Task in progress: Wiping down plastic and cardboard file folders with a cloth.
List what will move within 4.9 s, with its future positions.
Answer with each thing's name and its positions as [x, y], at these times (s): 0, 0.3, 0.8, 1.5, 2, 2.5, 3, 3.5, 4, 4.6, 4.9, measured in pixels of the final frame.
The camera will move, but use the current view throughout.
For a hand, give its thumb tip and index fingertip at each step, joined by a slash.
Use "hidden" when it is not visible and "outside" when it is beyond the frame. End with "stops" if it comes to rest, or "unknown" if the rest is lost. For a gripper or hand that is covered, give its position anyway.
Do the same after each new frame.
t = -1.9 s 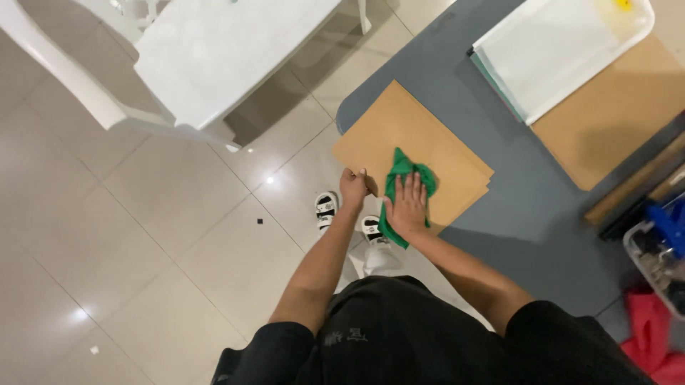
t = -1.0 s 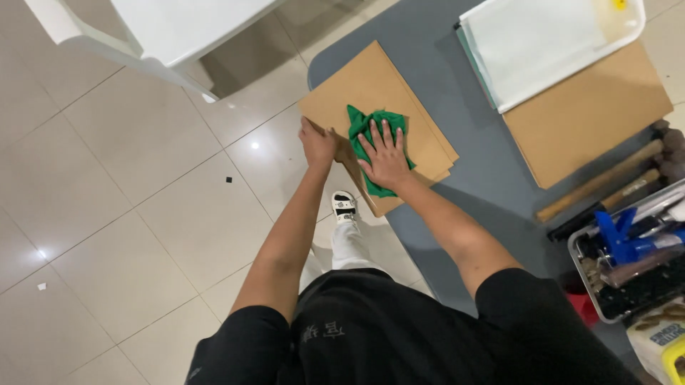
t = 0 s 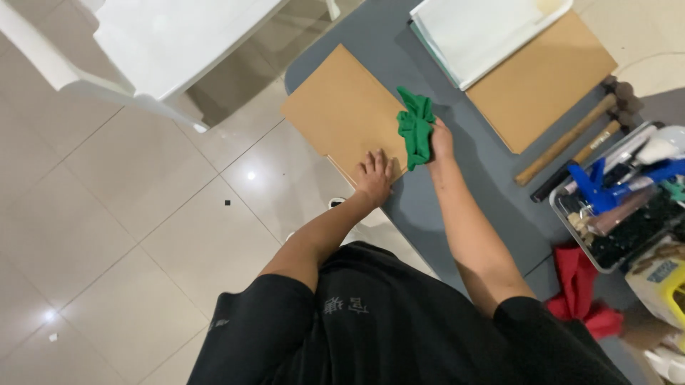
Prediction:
green cloth: [415, 126] [450, 143] [487, 124] [407, 114] [347, 118] [308, 115] [337, 141] [403, 165] [377, 159] [394, 158] [433, 141]
brown file folder with white inside: [351, 120] [358, 115] [406, 70] [356, 131] [344, 129] [336, 116] [350, 122] [362, 80] [375, 117] [380, 117] [361, 118]
left hand: [390, 187]/[390, 158] [396, 176]/[395, 166] [373, 130]/[380, 83] [301, 143]/[296, 124] [283, 125]/[285, 118] [271, 112]/[274, 105] [297, 110]/[297, 99] [286, 103]/[283, 89] [358, 166]/[339, 130] [361, 150]/[347, 149] [324, 125]/[319, 110]
right hand: [423, 122]/[418, 113] [463, 136]/[455, 127] [506, 106]/[495, 88] [394, 112]/[413, 99] [331, 126]/[344, 105] [295, 124]/[304, 101] [329, 140]/[340, 130] [427, 163]/[414, 144] [390, 134]/[388, 139] [416, 135]/[403, 135] [455, 127]/[463, 122]

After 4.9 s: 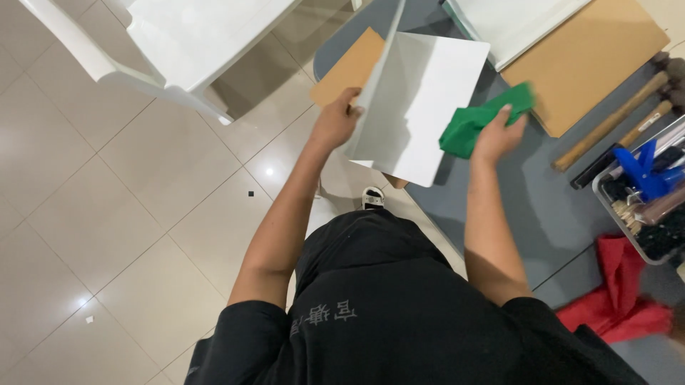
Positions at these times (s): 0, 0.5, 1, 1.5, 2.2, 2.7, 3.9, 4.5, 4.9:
green cloth: [482, 123] [421, 105] [312, 54] [392, 49] [365, 82] [394, 172] [494, 237] [497, 201] [494, 191]
brown file folder with white inside: [401, 102] [368, 77] [359, 54] [357, 55] [378, 68] [424, 84] [532, 141] [569, 132] [565, 119]
left hand: [363, 112]/[357, 96] [294, 110]/[289, 78] [288, 105]/[286, 81] [287, 102]/[290, 83] [302, 102]/[302, 78] [403, 134]/[404, 123] [452, 147]/[431, 125] [487, 120]/[487, 103] [473, 126]/[475, 119]
right hand: [509, 106]/[517, 101] [393, 113]/[412, 97] [300, 77]/[303, 49] [366, 59]/[391, 41] [343, 97]/[354, 80] [408, 132]/[417, 125] [503, 208]/[506, 193] [521, 186]/[528, 182] [517, 172]/[544, 175]

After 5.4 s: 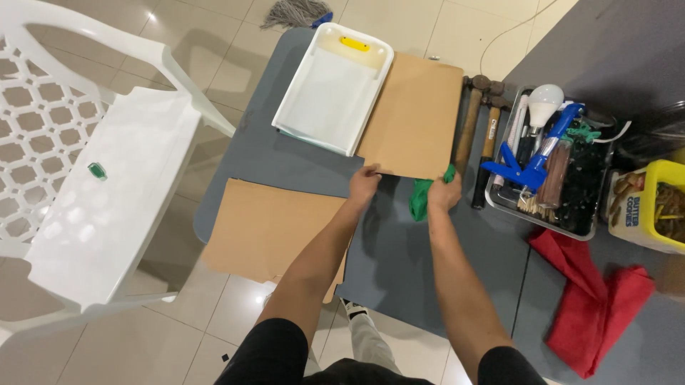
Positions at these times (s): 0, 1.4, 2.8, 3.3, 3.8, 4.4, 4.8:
green cloth: [424, 197] [414, 196] [289, 194] [218, 196] [242, 177] [314, 208] [333, 207]
brown file folder with white inside: [413, 118] [399, 112] [385, 79] stops
brown cardboard file folder: [274, 233] [274, 233] [260, 192] [269, 193] [278, 197] [276, 207] [276, 207]
left hand: [380, 175]/[376, 166] [368, 179]/[371, 151] [194, 218]/[192, 214] [201, 220]/[199, 215] [203, 222]/[199, 215] [198, 227]/[192, 218] [271, 254]/[277, 236]
right hand: [441, 171]/[450, 166] [412, 177]/[421, 163] [280, 206]/[283, 188] [212, 206]/[215, 187] [223, 182]/[239, 162] [302, 214]/[309, 197] [331, 188]/[337, 186]

